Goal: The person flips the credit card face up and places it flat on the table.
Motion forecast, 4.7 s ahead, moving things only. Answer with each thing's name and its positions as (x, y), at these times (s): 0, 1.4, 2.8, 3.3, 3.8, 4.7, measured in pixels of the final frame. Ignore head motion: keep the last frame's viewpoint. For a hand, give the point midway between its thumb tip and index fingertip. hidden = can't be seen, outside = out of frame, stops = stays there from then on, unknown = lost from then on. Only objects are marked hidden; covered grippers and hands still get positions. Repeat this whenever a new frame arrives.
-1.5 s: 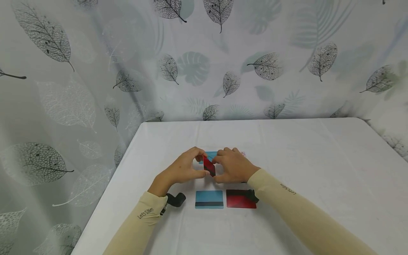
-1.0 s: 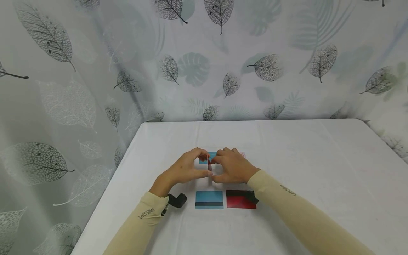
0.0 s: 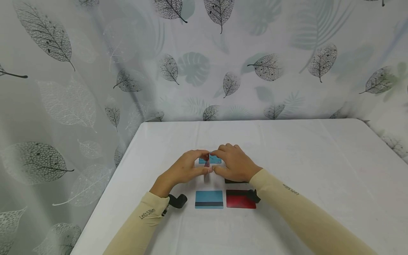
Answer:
left hand: (213, 162) (213, 168) (211, 171) (212, 172) (210, 172) (207, 174)
right hand: (214, 161) (214, 167) (216, 169) (215, 171) (216, 171) (217, 174)

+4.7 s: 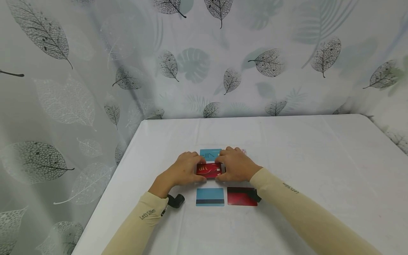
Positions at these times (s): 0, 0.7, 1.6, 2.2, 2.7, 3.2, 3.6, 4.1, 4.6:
red VIP card: (208, 171) (211, 173) (234, 179) stops
left hand: (208, 172) (207, 173) (220, 173) (232, 175) (234, 175) stops
right hand: (217, 172) (218, 173) (228, 173) (238, 175) stops

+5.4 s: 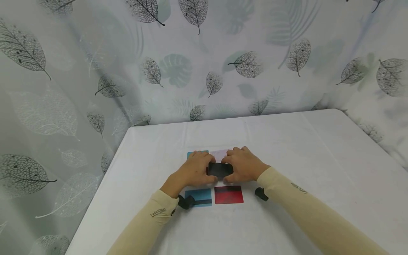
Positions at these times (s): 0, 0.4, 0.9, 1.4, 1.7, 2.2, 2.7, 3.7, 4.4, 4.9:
left hand: (217, 171) (215, 169) (217, 167) (218, 163) (218, 163) (219, 162) (221, 162) (220, 161) (221, 168) (221, 170)

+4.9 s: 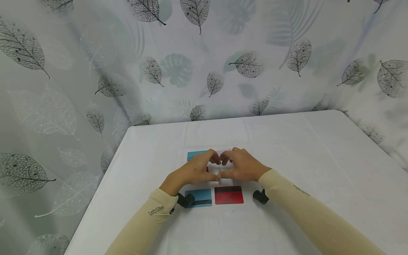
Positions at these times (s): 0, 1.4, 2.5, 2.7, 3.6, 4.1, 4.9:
black VIP card: (220, 164) (218, 165) (219, 169) (220, 170) (221, 174) stops
left hand: (221, 170) (217, 171) (215, 173) (216, 173) (216, 176) (217, 178) (217, 179)
right hand: (220, 170) (224, 164) (228, 168) (228, 169) (229, 175) stops

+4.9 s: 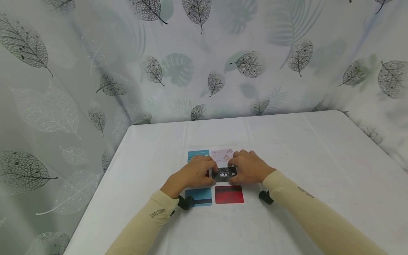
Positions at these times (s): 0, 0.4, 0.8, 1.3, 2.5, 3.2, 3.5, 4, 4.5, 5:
left hand: (218, 178) (217, 178) (215, 179) (211, 183) (203, 198) stops
right hand: (231, 175) (229, 175) (227, 176) (220, 180) (210, 199) (209, 199) (206, 198) stops

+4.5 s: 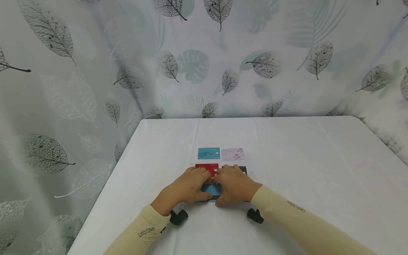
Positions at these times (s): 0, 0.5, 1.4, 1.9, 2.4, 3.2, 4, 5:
blue card with magnetic stripe: (209, 191) (208, 191) (208, 188) (207, 186) (207, 186) stops
left hand: (212, 191) (212, 194) (207, 190) (206, 187) (206, 186) (209, 184) stops
right hand: (215, 195) (216, 195) (215, 190) (216, 190) (215, 190) (214, 191) (215, 191) (211, 184)

